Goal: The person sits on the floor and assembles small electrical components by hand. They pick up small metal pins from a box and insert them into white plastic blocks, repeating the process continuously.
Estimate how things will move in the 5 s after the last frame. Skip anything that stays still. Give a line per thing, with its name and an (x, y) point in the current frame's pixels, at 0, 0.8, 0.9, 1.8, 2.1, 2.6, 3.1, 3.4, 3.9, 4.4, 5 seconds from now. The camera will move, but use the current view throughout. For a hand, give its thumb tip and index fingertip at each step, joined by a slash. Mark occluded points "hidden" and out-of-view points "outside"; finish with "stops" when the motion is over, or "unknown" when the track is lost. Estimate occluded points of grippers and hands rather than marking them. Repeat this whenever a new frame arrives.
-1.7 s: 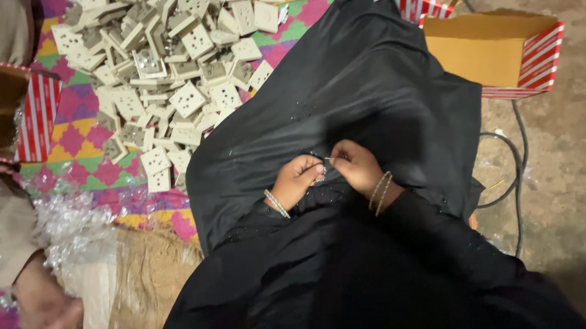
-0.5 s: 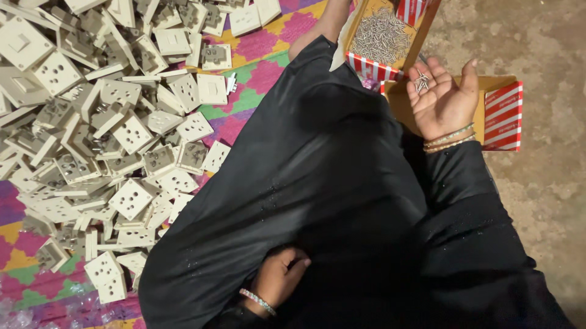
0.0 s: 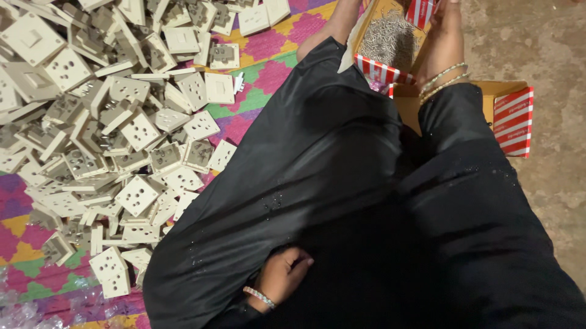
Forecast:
long red-and-white striped cardboard box: (476, 117) (476, 117) (476, 117) (458, 102) (457, 98) (560, 102) (513, 133) (509, 156) (509, 155) (506, 166) (449, 170)
left hand: (311, 261)/(307, 259) (293, 246)/(300, 245) (280, 243)/(283, 243) (307, 283)/(302, 275) (303, 275)/(295, 270) (301, 275)/(293, 271) (301, 276)/(292, 272) (301, 276)/(292, 273) stops
right hand: (460, 1)/outside (350, 292)/(338, 267) (334, 320)/(323, 292) (460, 138)/(491, 122) (460, 143)/(467, 142) (556, 153)/(569, 151) (523, 172)/(526, 175) (481, 177)/(500, 171) (378, 191)/(371, 177) (440, 171)/(440, 165) (428, 154)/(422, 146)

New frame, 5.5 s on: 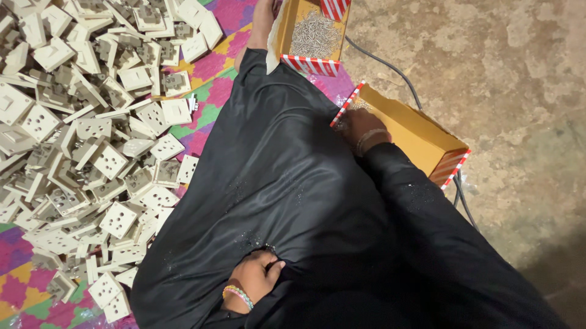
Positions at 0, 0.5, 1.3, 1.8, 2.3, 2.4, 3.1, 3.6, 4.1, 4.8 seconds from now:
handful of metal pins: hidden hidden hidden hidden (382, 132) (381, 135) (389, 134) (377, 154) (271, 258) (278, 252)
left hand: (282, 261)/(273, 263) (280, 262)/(272, 261) (279, 260)/(270, 259) (278, 261)/(269, 265) (280, 258)/(271, 260) (281, 259)/(271, 263) (283, 272)/(277, 272) (283, 265)/(282, 264) (281, 217)/(295, 226) (284, 233)/(295, 234)
right hand: (340, 127)/(346, 120) (380, 118)/(375, 119) (356, 145)/(355, 117) (346, 146)/(345, 133) (391, 115)/(380, 120) (392, 117)/(380, 122) (393, 117)/(384, 122) (382, 126)/(374, 146) (264, 238)/(266, 251) (264, 297)/(265, 291)

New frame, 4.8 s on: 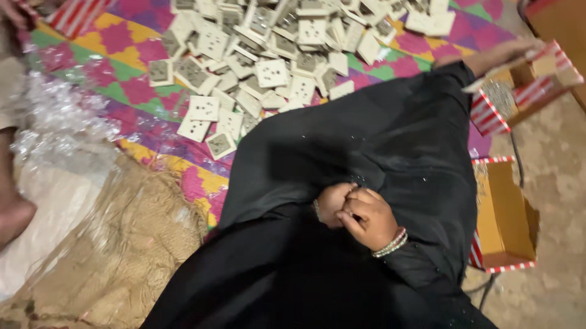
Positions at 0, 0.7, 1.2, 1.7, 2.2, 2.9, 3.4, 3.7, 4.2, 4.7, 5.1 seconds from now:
handful of metal pins: (359, 196) (349, 197) (351, 183) (358, 192) (359, 201) (354, 206) (355, 206) hidden hidden hidden hidden
left hand: (358, 188)/(362, 197) (351, 177)/(360, 191) (354, 165)/(359, 175) (360, 178)/(370, 185) (366, 186)/(374, 193) (370, 194)/(368, 197) (369, 192)/(368, 202) (367, 195)/(367, 199) (370, 201)/(369, 205) (373, 199)/(370, 204) (370, 195)/(367, 200)
right hand: (339, 216)/(346, 212) (367, 208)/(366, 198) (296, 285)/(288, 273) (386, 194)/(383, 187) (374, 198)/(376, 188) (379, 195)/(380, 193) stops

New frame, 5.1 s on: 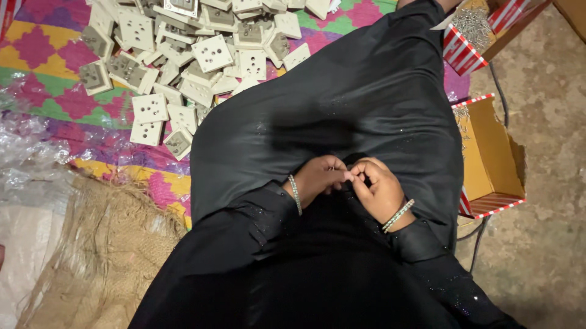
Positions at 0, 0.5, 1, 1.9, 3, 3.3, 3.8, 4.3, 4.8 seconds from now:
right hand: (353, 176)/(354, 172) (355, 175)/(357, 172) (359, 173)/(360, 172) (358, 173)/(360, 171) (340, 180)/(344, 177) (348, 172)/(346, 175) stops

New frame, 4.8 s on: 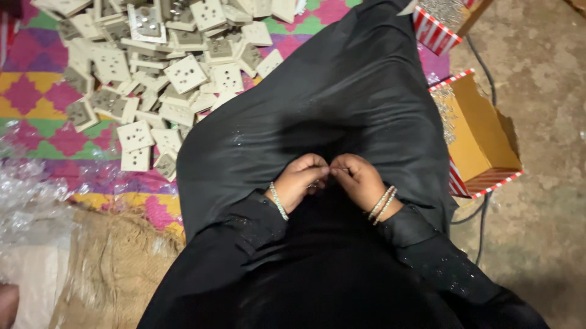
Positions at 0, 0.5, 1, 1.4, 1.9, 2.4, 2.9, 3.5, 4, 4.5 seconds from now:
left hand: (325, 167)/(326, 171) (317, 162)/(321, 172) (320, 163)/(325, 170) (317, 166)/(323, 173) (319, 160)/(321, 168) (317, 160)/(321, 167) (315, 151)/(331, 157) (318, 162)/(323, 172) stops

